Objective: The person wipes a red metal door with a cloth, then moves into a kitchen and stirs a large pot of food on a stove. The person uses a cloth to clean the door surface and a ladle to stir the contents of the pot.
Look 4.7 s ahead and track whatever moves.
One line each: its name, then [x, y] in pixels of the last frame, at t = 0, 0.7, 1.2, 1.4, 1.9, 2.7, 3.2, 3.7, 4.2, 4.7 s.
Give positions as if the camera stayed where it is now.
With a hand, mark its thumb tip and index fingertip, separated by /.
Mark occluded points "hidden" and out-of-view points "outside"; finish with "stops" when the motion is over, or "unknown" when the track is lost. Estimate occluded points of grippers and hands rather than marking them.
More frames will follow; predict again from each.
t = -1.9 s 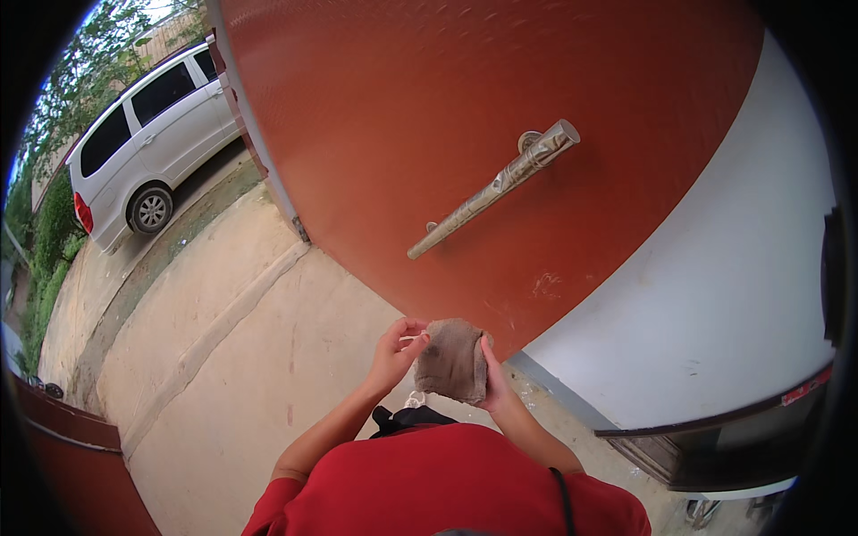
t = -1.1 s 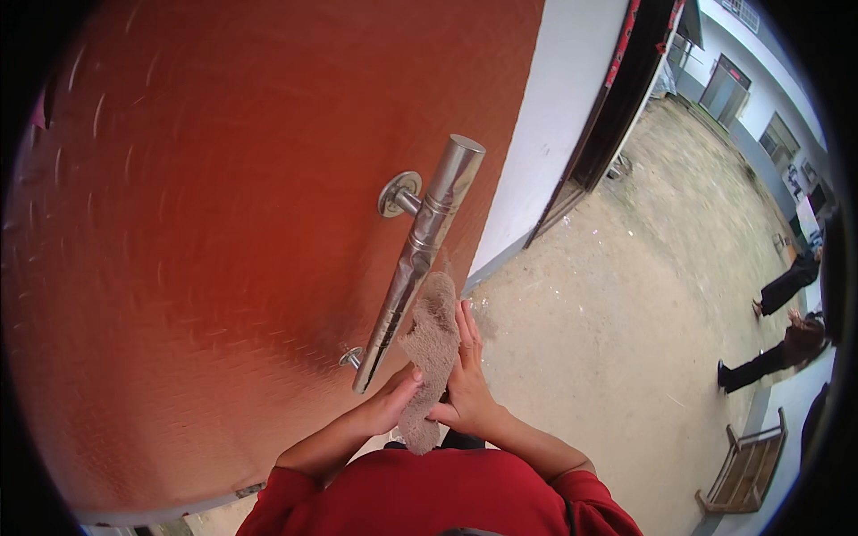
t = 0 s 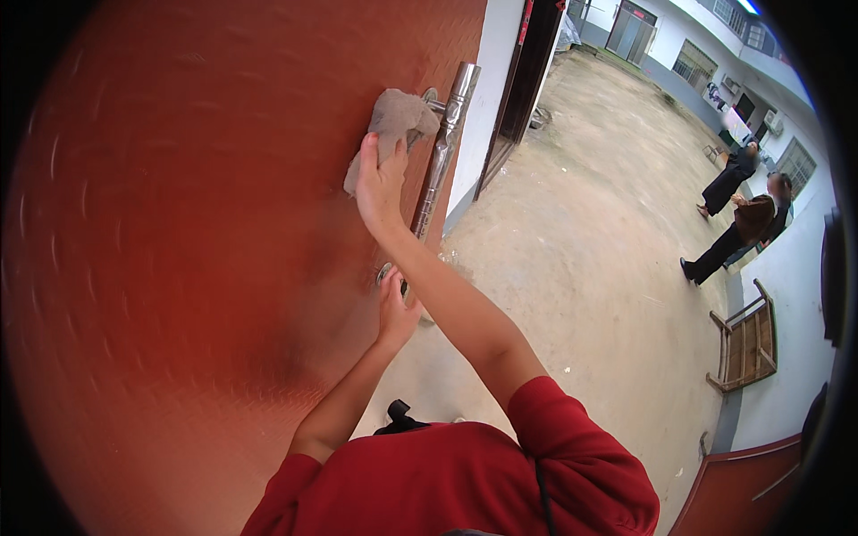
gray-brown cloth: [390, 134] [378, 67] [296, 130] [342, 167] [421, 116] [401, 193] [377, 225] [349, 179] [310, 55] [358, 101]
left hand: [420, 293]/[406, 269] [454, 310]/[454, 294] [393, 294]/[398, 273] [333, 276]/[373, 256] [409, 269]/[407, 239] [433, 262]/[415, 243] [419, 250]/[408, 237] stops
right hand: [373, 139]/[394, 126] [332, 81]/[357, 65] [281, 176]/[302, 124] [359, 167]/[352, 153] [434, 88]/[427, 93] [410, 169]/[406, 178] [367, 222]/[373, 216] [325, 198]/[353, 178] [248, 123]/[281, 73] [332, 122]/[359, 94]

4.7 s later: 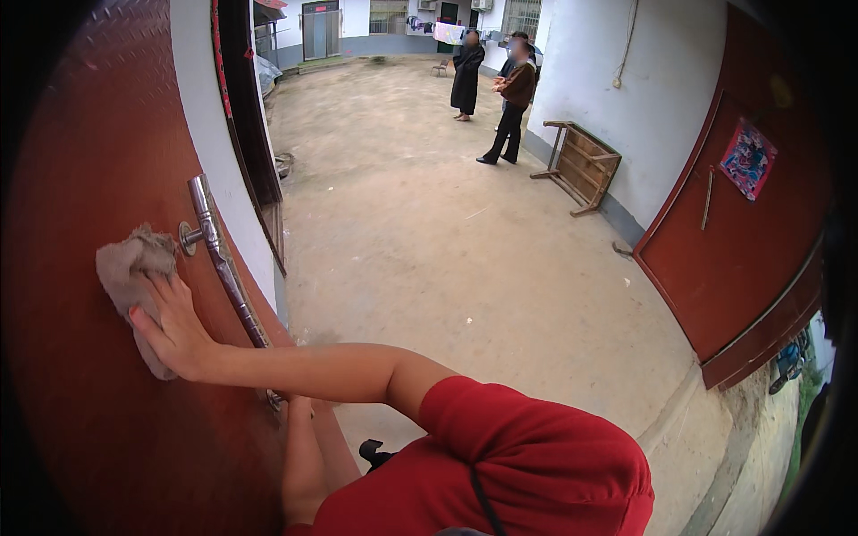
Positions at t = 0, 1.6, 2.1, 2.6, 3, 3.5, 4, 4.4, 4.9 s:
gray-brown cloth: [138, 284] [256, 395] [174, 463] [88, 261] [209, 427] [235, 474] [204, 331] [195, 349] [76, 310]
right hand: [134, 319]/[135, 276] [244, 353]/[245, 359] [217, 508]/[183, 481] [87, 332]/[85, 276] [231, 468]/[209, 445] [266, 494]/[240, 482] [192, 362]/[190, 334] [191, 372]/[189, 334] [97, 389]/[75, 327]

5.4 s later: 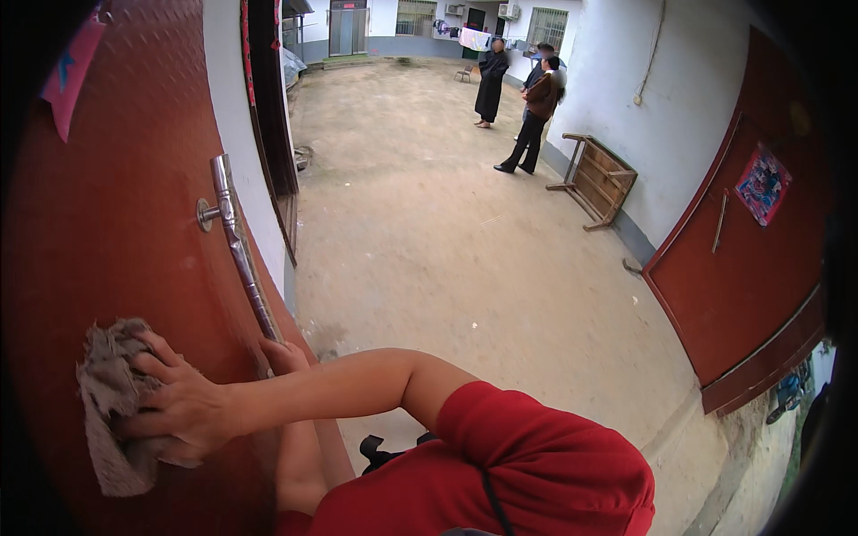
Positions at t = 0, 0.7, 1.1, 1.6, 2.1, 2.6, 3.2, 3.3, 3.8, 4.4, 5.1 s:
gray-brown cloth: [118, 402] [214, 434] [325, 441] [340, 485] [257, 523] [223, 462] [157, 503] [108, 418] outside outside outside
left hand: [282, 344]/[263, 335] [284, 351]/[262, 338] [322, 447]/[325, 431] [407, 481]/[411, 477] [370, 478]/[370, 474] [362, 448]/[361, 440] [399, 439]/[399, 434] [387, 439]/[386, 435] [372, 450]/[369, 443] [354, 419]/[341, 413] [368, 448]/[350, 437]
right hand: [159, 447]/[125, 420] [240, 467]/[218, 452] [316, 389]/[291, 418] [321, 445]/[307, 468] outside/[245, 509] [195, 452]/[201, 431] [196, 535]/[164, 513] [116, 473]/[90, 404] outside outside outside

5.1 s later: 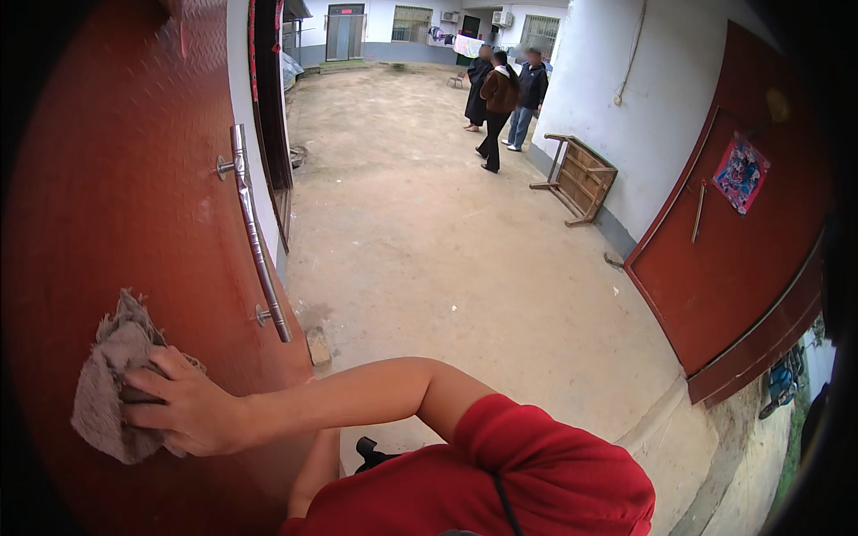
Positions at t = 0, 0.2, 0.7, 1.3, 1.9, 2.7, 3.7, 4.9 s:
gray-brown cloth: [123, 385] [198, 429] [112, 355] [94, 206] [196, 360] [244, 394] [252, 414] [369, 430]
left hand: [339, 387]/[323, 378] [326, 429]/[311, 418] [329, 453]/[310, 441] [328, 452]/[310, 440] [333, 453]/[313, 437] [333, 447]/[315, 431] [341, 447]/[322, 436] [373, 422]/[339, 416]
right hand: [167, 436]/[132, 413] [224, 450]/[200, 430] [155, 415]/[118, 375] [86, 265]/[85, 201] [205, 406]/[193, 369] [228, 385]/[236, 374] [243, 382]/[238, 388] [344, 401]/[335, 421]

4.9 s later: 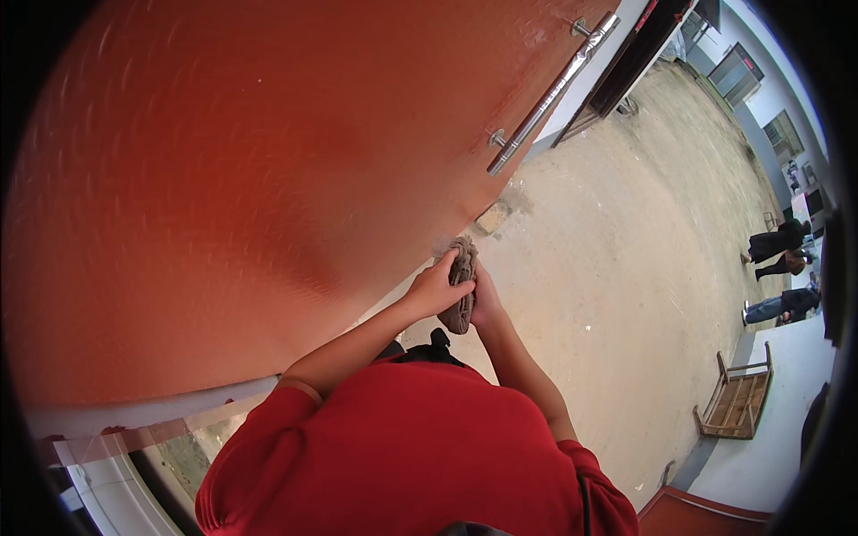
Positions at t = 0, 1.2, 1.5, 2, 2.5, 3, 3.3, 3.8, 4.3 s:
gray-brown cloth: [457, 284] [237, 165] hidden [135, 28] [134, 280] [236, 72] [276, 283] [262, 338] hidden
left hand: [469, 283]/[458, 249] [328, 298]/[331, 296] [319, 283]/[320, 275] [317, 277]/[320, 269] [320, 284]/[323, 278] [326, 339]/[328, 335] [333, 342]/[334, 334] [229, 339]/[240, 313] [65, 245]/[37, 217]
right hand: [475, 248]/[449, 248] [272, 157]/[235, 161] unknown

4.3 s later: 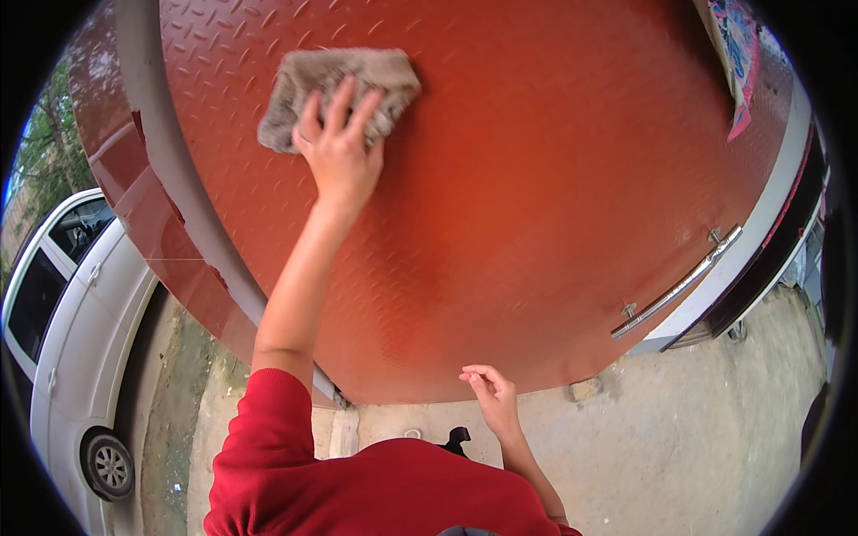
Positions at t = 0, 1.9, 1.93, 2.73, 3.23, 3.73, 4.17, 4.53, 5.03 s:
gray-brown cloth: [335, 96] [462, 84] [464, 47] outside [642, 119] outside [658, 222] [639, 233] [519, 307]
left hand: [369, 145]/[383, 110] [466, 128]/[494, 93] [470, 87]/[497, 47] outside [630, 138]/[656, 130] [691, 13]/outside [651, 245]/[665, 239] [636, 255]/[652, 246] [507, 315]/[527, 315]
right hand: [470, 375]/[463, 371] [517, 407]/[513, 402] [518, 407]/[514, 403] [534, 415]/[531, 410] [543, 399]/[540, 394] [577, 370]/[573, 365] [583, 371]/[580, 366] [601, 409]/[598, 404] [604, 431]/[601, 428]

